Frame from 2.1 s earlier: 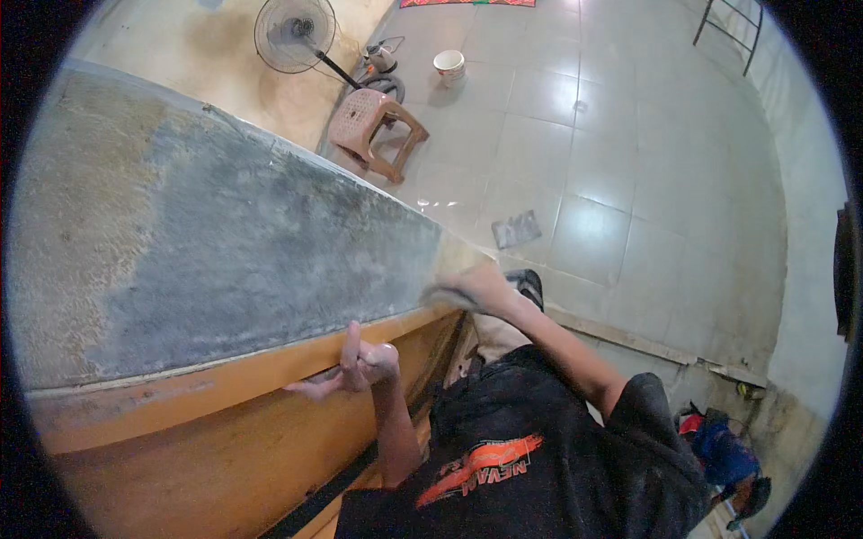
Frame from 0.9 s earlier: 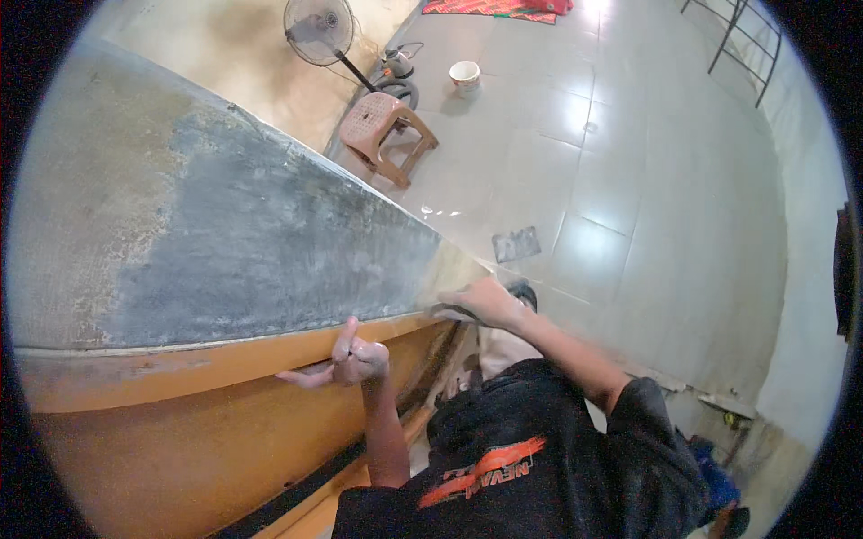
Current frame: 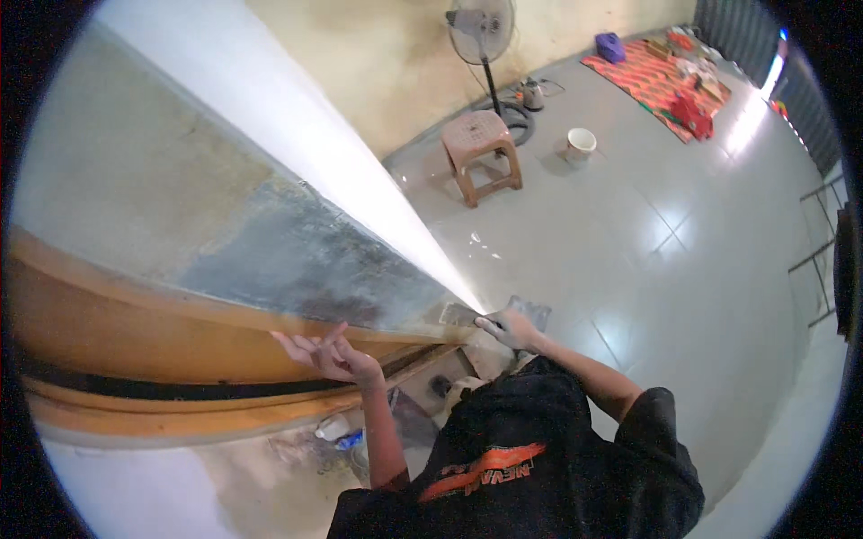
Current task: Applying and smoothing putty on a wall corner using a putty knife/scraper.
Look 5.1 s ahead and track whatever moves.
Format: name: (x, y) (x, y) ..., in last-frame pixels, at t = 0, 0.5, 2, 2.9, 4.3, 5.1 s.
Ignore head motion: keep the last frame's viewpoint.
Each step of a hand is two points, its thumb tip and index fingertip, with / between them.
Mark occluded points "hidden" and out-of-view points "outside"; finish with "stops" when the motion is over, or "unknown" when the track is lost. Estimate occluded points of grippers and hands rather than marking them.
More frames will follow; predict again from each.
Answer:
metal putty knife with black handle: (465, 317) (455, 302) (447, 321) (481, 323) (451, 317) (470, 328)
left hand: (329, 336)/(339, 322) (387, 370)/(393, 364) (440, 302)/(450, 301) (465, 311)/(479, 308) (445, 298)/(456, 299) (430, 302)/(449, 309)
right hand: (477, 318)/(486, 322) (467, 305)/(471, 307) (469, 334)/(472, 355) (493, 327)/(491, 319) (464, 324)/(462, 327) (493, 334)/(504, 347)

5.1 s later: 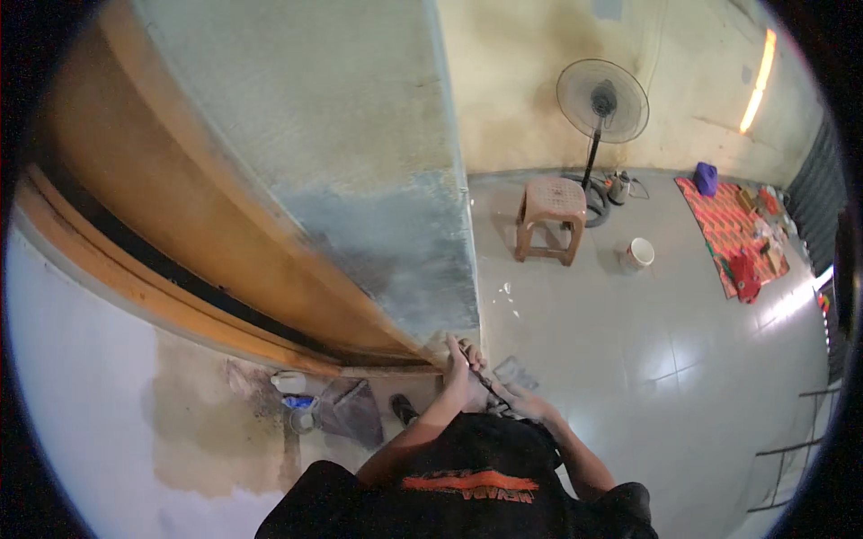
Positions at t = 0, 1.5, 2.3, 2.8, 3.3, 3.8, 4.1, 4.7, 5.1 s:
metal putty knife with black handle: (475, 371) (479, 370) (447, 392) (454, 394) (438, 402) (451, 394) (441, 381) (488, 293) (452, 264)
left hand: (453, 331)/(466, 345) (466, 343)/(476, 345) (440, 364)/(446, 379) (468, 380)/(464, 384) (448, 393)/(456, 398) (455, 383)/(466, 395) (451, 365)/(457, 376) (359, 235)/(303, 193) (373, 234)/(318, 201)
right hand: (491, 386)/(493, 401) (489, 384)/(500, 390) (452, 402)/(460, 405) (448, 407)/(455, 383) (432, 417)/(444, 398) (444, 418)/(453, 404) (431, 401)/(442, 389) (479, 313)/(500, 264) (447, 290)/(462, 240)

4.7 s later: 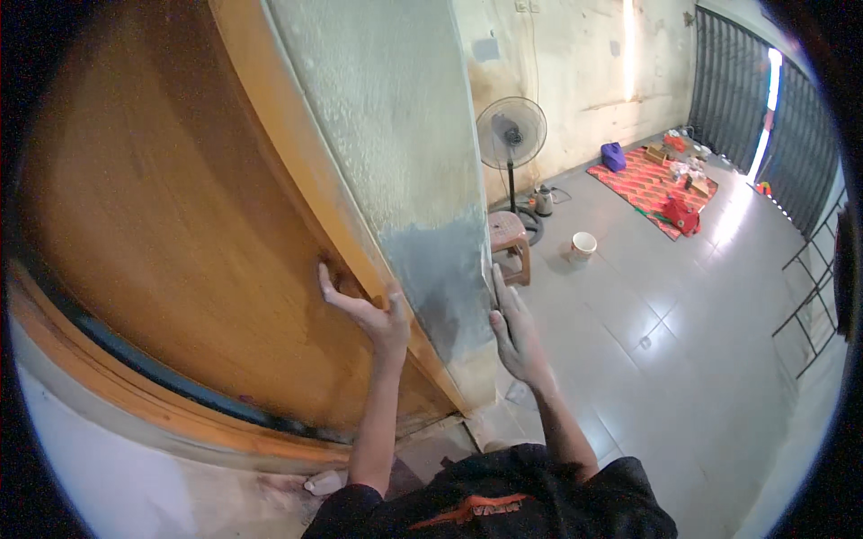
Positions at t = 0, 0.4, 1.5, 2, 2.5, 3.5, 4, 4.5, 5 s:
metal putty knife with black handle: (492, 294) (460, 284) (457, 248) (453, 264) (482, 301) (467, 285) (455, 283) (446, 264) (486, 274)
left hand: (390, 281)/(327, 266) (397, 280)/(351, 264) (398, 279)/(350, 266) (395, 290)/(363, 281) (445, 267)/(463, 269) (453, 236)/(468, 265) (444, 233)/(459, 257) (437, 218)/(454, 240) (477, 224)/(493, 247)
right hand: (491, 312)/(492, 270) (462, 305)/(461, 263) (466, 270)/(466, 226) (457, 283)/(455, 234) (510, 326)/(507, 307) (500, 311)/(497, 337) (490, 313)/(489, 342) (480, 307)/(477, 338) (519, 316)/(516, 347)

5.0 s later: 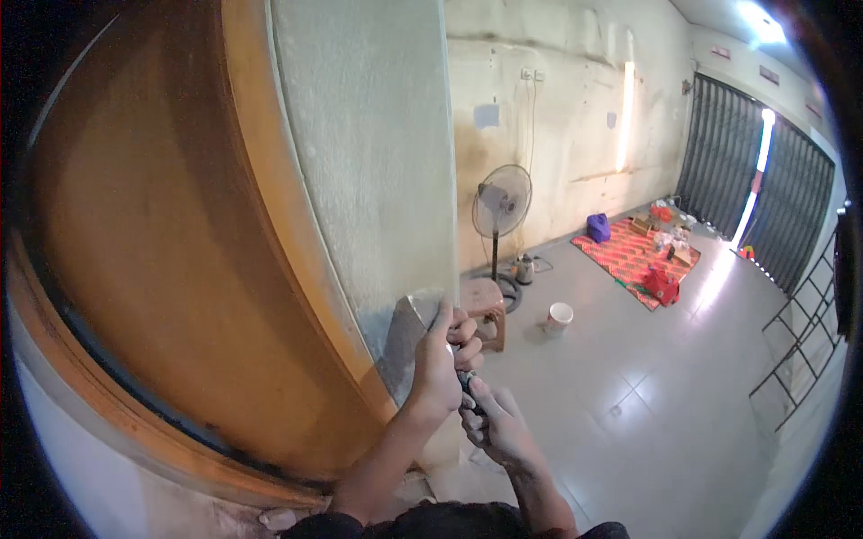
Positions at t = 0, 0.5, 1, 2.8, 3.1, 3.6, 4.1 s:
metal putty knife with black handle: (448, 344) (439, 361) (426, 341) (426, 363) (430, 344) (431, 345) (428, 352)
left hand: (444, 295)/(457, 319) (439, 317)/(447, 342) (420, 294)/(426, 318) (393, 318)/(426, 343) (401, 298)/(432, 323) (399, 294)/(431, 321) (399, 302)/(426, 327)
right hand: (476, 386)/(472, 414) (465, 391)/(461, 418) (449, 368)/(446, 394) (454, 397)/(455, 421) (456, 377)/(455, 403) (458, 382)/(454, 405) (450, 384)/(448, 410)

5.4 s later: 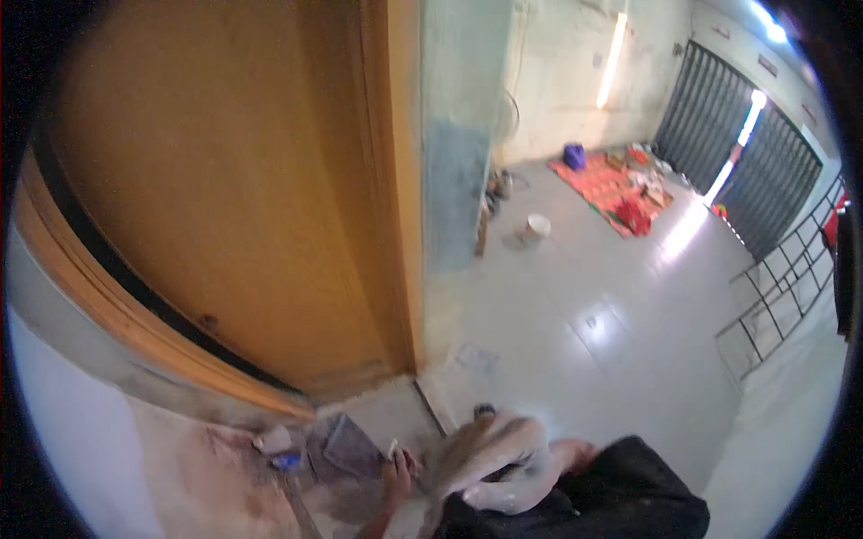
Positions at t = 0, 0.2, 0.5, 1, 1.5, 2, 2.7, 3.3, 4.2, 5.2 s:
metal putty knife with black handle: (402, 461) (415, 457) (414, 447) (441, 307) (454, 224) (458, 216) (455, 213) (460, 205) (483, 294) (488, 307)
left hand: (397, 445)/(409, 452) (405, 444)/(415, 458) (405, 434)/(418, 445) (433, 269)/(448, 287) (437, 172)/(451, 202) (433, 165)/(452, 193) (434, 162)/(451, 190) (438, 151)/(455, 177) (490, 261)/(487, 273) (657, 297)/(621, 287)
right hand: (453, 500)/(434, 494) outside (574, 517)/(538, 533) (454, 344)/(451, 337) (472, 258)/(469, 285) (480, 248)/(480, 279) (477, 248)/(474, 273) (483, 241)/(482, 265) (470, 309)/(471, 312) (526, 394)/(530, 402)

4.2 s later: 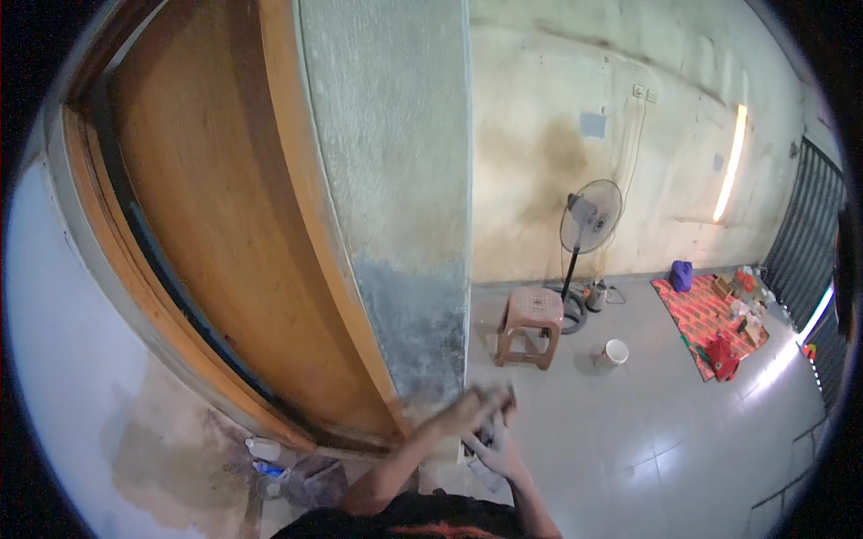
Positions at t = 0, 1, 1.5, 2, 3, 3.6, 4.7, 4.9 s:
metal putty knife with black handle: (488, 420) (497, 432) (500, 437) (468, 325) (469, 328) (468, 331) (461, 341) (466, 320)
left hand: (505, 391)/(503, 400) outside/(515, 526) (477, 447)/(449, 442) (504, 400)/(485, 363) (499, 354)/(485, 341) (500, 358)/(484, 342) (498, 359)/(478, 346) (509, 342)/(484, 330)
right hand: (469, 430)/(473, 432) (521, 519)/(522, 528) (514, 454)/(504, 462) (467, 377)/(463, 390) (474, 373)/(462, 403) (474, 371)/(461, 400) (465, 379)/(450, 409) (471, 361)/(454, 394)

